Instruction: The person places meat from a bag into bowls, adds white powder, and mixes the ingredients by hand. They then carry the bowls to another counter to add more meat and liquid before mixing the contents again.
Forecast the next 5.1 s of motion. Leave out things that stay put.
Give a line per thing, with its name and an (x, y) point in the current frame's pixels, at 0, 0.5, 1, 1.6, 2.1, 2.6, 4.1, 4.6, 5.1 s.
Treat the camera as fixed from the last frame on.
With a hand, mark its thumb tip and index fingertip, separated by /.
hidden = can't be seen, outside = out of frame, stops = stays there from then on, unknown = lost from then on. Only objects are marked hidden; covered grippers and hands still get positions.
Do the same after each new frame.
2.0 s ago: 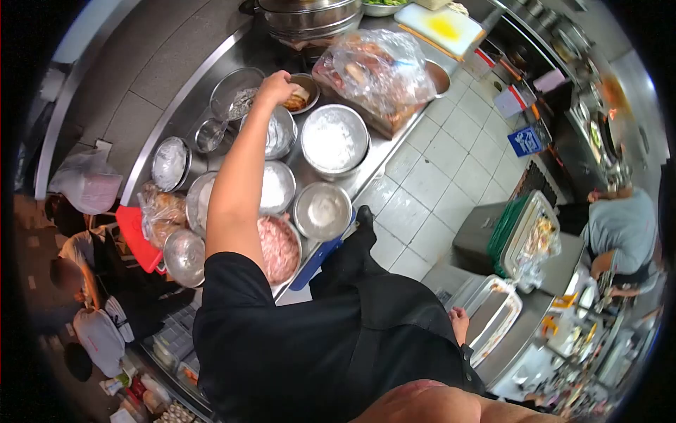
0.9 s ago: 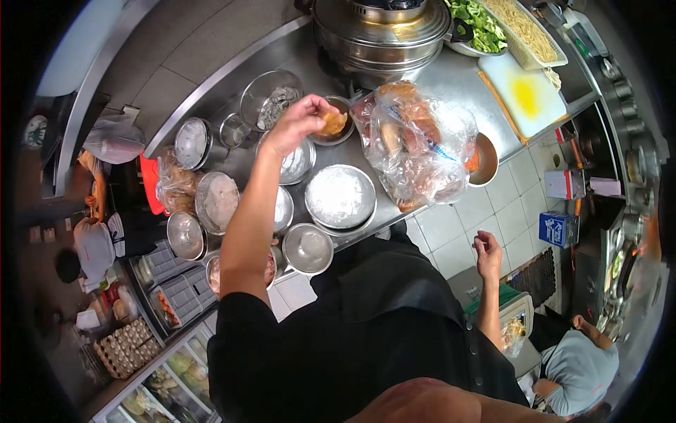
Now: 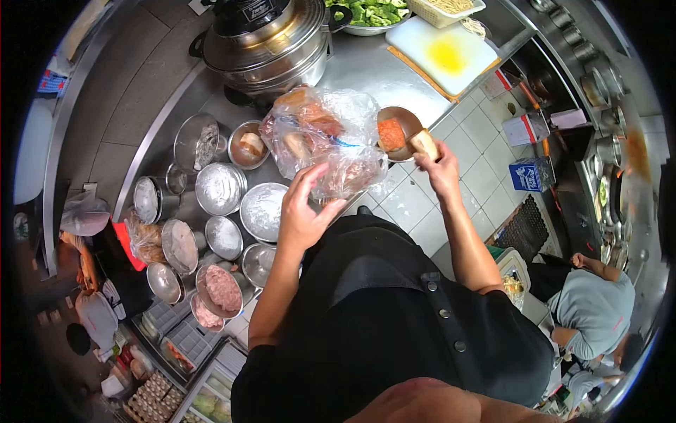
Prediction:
browned chunk of cooked pork: (425, 145) (404, 126) (434, 107) (193, 252) (161, 267) (160, 239) (421, 87) (402, 115) hidden
steel bowl with orange pork slab: (397, 133) (397, 133) (421, 115) (206, 265) (172, 275) (170, 247) (409, 88) (400, 116) hidden
metal spoon: hidden hidden hidden hidden (185, 174) (174, 206) hidden hidden (178, 193)
left hand: (341, 199)/(327, 164) (314, 207)/(298, 182) (314, 208)/(304, 187) (200, 295)/(194, 286) (171, 299)/(168, 297) (164, 269)/(164, 272) (213, 243)/(200, 229) (178, 278)/(173, 275) (185, 300)/(180, 293)
right hand: (417, 152)/(423, 142) (428, 132)/(435, 128) (446, 120)/(444, 119) (196, 231)/(196, 225) (166, 191)/(170, 186) (151, 234)/(149, 228) (426, 103)/(429, 105) (426, 112)/(427, 115) (220, 171)/(224, 165)

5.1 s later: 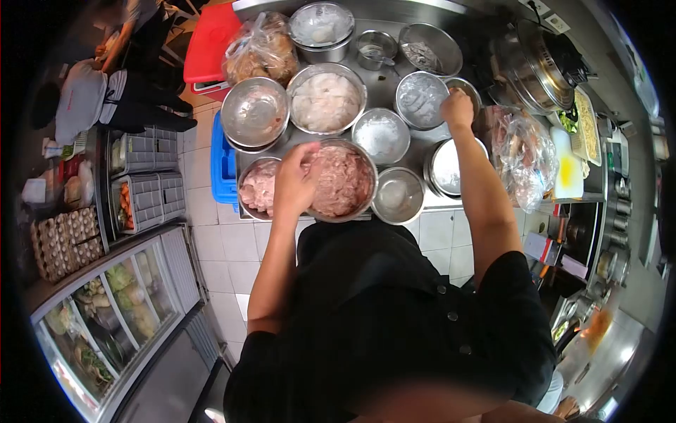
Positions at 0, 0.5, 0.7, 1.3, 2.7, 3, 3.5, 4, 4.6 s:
medium steel bowl with white powder: (423, 100) (431, 95) (384, 94) (250, 173) (423, 101) stops
wide-rimmed steel bowl: (397, 196) (397, 196) (397, 196) (397, 196) (397, 196) (395, 197) (327, 176) (249, 187) (261, 183)
left hand: (321, 158)/(317, 144) (293, 156)/(290, 141) (305, 151)/(302, 129) (230, 195)/(225, 181) (303, 191)/(294, 189) (301, 191)/(291, 190) (300, 193)/(296, 170) (232, 207)/(227, 191) (241, 200)/(235, 180)
right hand: (449, 94)/(450, 94) (460, 88)/(462, 88) (420, 98)/(425, 99) (304, 135)/(309, 129) (427, 111)/(433, 112) (405, 169)/(406, 166) (358, 155)/(360, 150) (305, 184)/(308, 178) (311, 184)/(309, 165)

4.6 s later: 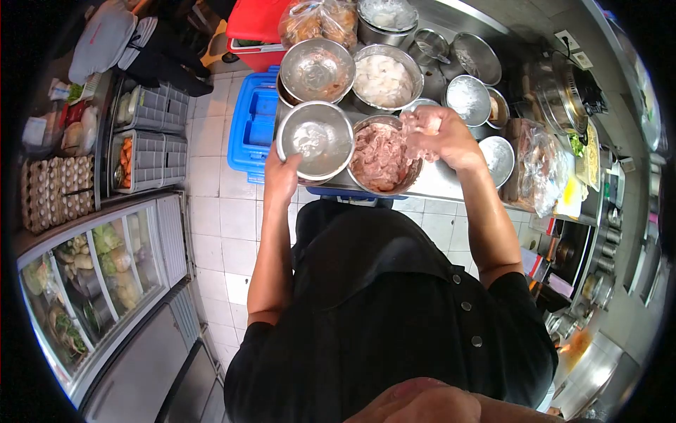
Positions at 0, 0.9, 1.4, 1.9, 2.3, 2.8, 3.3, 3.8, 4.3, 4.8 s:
wide-rimmed steel bowl: (315, 141) (361, 139) (374, 140) (334, 134) (313, 144) (352, 142) (454, 193) (437, 172) stops
steel bowl with reddish meat smears: (318, 71) (318, 71) (318, 71) (318, 71) (318, 71) (318, 71) (318, 71) (305, 78) (291, 94) (293, 87)
shallow steel bowl with flour crust: (388, 14) (388, 14) (388, 14) (388, 14) (388, 14) (388, 14) (388, 14) (388, 14) (388, 9) (384, 64)
handful of pink sliced raw meat: (418, 134) (356, 134) (373, 138) (333, 133) (313, 144) (350, 143) (452, 193) (435, 170) stops
left hand: (296, 152)/(290, 131) (340, 149)/(340, 128) (354, 146)/(351, 126) (319, 143)/(314, 122) (301, 155)/(294, 139) (335, 151)/(329, 130) (309, 91)/(296, 84) (281, 92)/(278, 96) (269, 111)/(268, 115) (267, 105)/(266, 105)
right hand: (408, 138)/(404, 122) (365, 146)/(364, 145) (412, 129)/(417, 126) (390, 155)/(390, 155) (398, 157)/(398, 157) (383, 152)/(377, 139) (470, 200)/(470, 200) (472, 166)/(475, 169) (407, 14)/(413, 25) (411, 18)/(416, 17)

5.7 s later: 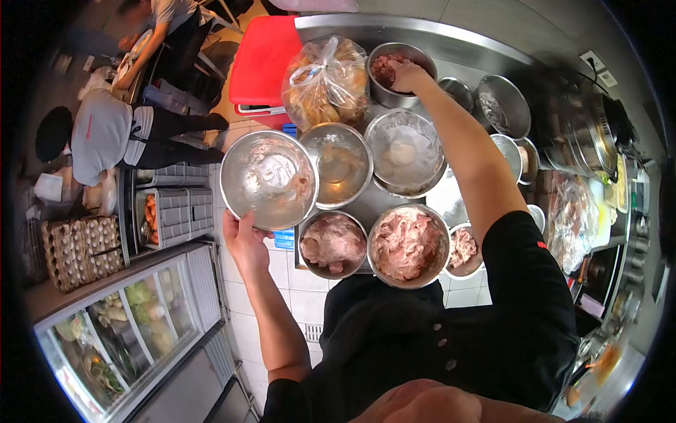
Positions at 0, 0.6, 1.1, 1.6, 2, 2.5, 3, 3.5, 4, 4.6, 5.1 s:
steel bowl with reddish meat smears: (268, 180) (332, 100) (360, 92) (331, 101) (374, 84) (340, 85) (293, 109) (329, 179) (360, 240) hidden hidden
large steel bowl with white powder: (537, 218) (537, 218) (537, 218) (537, 218) (537, 218) (537, 218) (537, 218) (523, 234) (512, 222) (247, 215) (256, 195)
handful of red raw beef: (389, 72) (415, 37) (352, 103) (322, 112) (364, 90) (329, 89) (296, 113) (338, 182) (361, 244) hidden hidden
left hand: (247, 206)/(247, 202) (307, 113)/(304, 117) (334, 107)/(334, 106) (307, 117)/(305, 116) (348, 95)/(348, 96) (316, 106)/(315, 101) (283, 144)/(279, 133) (313, 215)/(317, 186) (336, 254)/(339, 239) (226, 221)/(242, 210) (236, 207)/(251, 209)
right hand: (392, 75)/(387, 58) (399, 35)/(393, 26) (395, 58)/(395, 56) (395, 63)/(392, 59) (366, 78)/(365, 69) (389, 51)/(383, 48) (393, 86)/(398, 82) (544, 220)/(552, 207) (548, 232)/(545, 231) (327, 249)/(331, 237) (334, 254)/(339, 248)

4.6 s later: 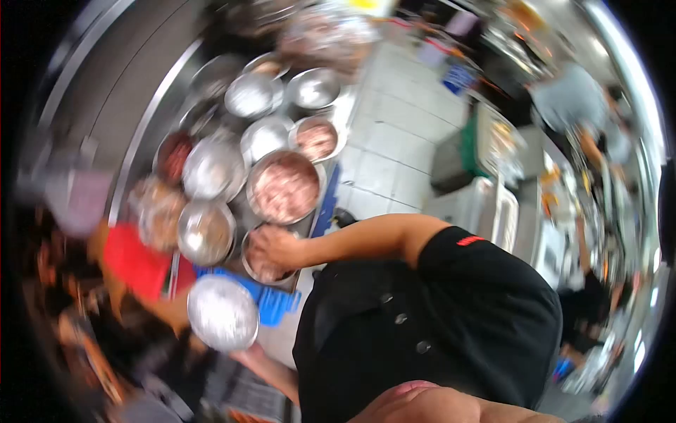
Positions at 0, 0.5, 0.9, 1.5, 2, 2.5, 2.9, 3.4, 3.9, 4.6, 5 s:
large steel bowl with white powder: (223, 312) (214, 302) (216, 305) (221, 304) (226, 290) (237, 276) (237, 278) (236, 287) (228, 313) (238, 311) (244, 304)
handful of pale raw meat chunks: hidden hidden hidden (264, 248) (255, 255) (243, 277) (235, 293) (237, 284) (227, 313) (236, 311) (247, 302)
left hand: (219, 329)/(218, 314) (214, 318)/(221, 308) (217, 319)/(225, 311) (222, 319)/(231, 313) (222, 306)/(232, 300) (221, 295)/(233, 284) (225, 294)/(234, 287) (226, 301)/(229, 288) (217, 331)/(214, 319) (226, 327)/(221, 315) (229, 319)/(226, 303)
right hand: (265, 256)/(256, 248) (269, 250)/(266, 245) (281, 259)/(274, 246) (273, 247)/(269, 233) (259, 267)/(247, 253) (253, 295)/(251, 285) (242, 301)/(225, 285) (231, 308)/(216, 302) (251, 258)/(242, 252) (240, 314)/(234, 309) (240, 310)/(235, 301)

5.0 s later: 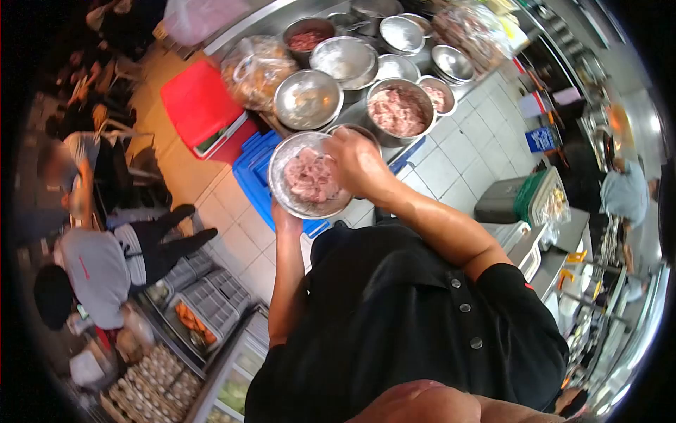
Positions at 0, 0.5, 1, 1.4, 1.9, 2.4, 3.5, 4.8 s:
browned chunk of cooked pork: hidden hidden hidden (509, 44) (509, 44) (509, 44) (558, 203) outside
steel bowl with orange pork slab: hidden hidden hidden (509, 42) (509, 42) (509, 42) (560, 196) outside
wide-rimmed steel bowl: (436, 96) (436, 96) (436, 96) (436, 99) (469, 79) (391, 101) (418, 91) (536, 386)
large steel bowl with white powder: (309, 174) (390, 106) (369, 117) (361, 130) (411, 101) (425, 116) hidden (541, 376)
handful of pink sliced raw meat: (434, 98) (434, 98) (434, 98) (435, 99) (466, 80) (391, 100) (419, 92) (536, 386)
handful of pale raw meat chunks: (312, 176) (393, 107) (375, 116) (366, 127) (415, 102) hidden hidden hidden
left hand: (284, 180)/(289, 167) (304, 151)/(295, 144) (357, 133)/(357, 126) (351, 147)/(355, 141) (402, 105)/(402, 102) (395, 90)/(395, 95) (424, 87)/(424, 94) (546, 374)/(540, 378)
right hand: (331, 157)/(331, 147) (422, 108)/(415, 104) (435, 100)/(436, 99) (453, 104)/(456, 107) (493, 84)/(486, 83) (524, 56)/(521, 55) (547, 217)/(545, 216) outside

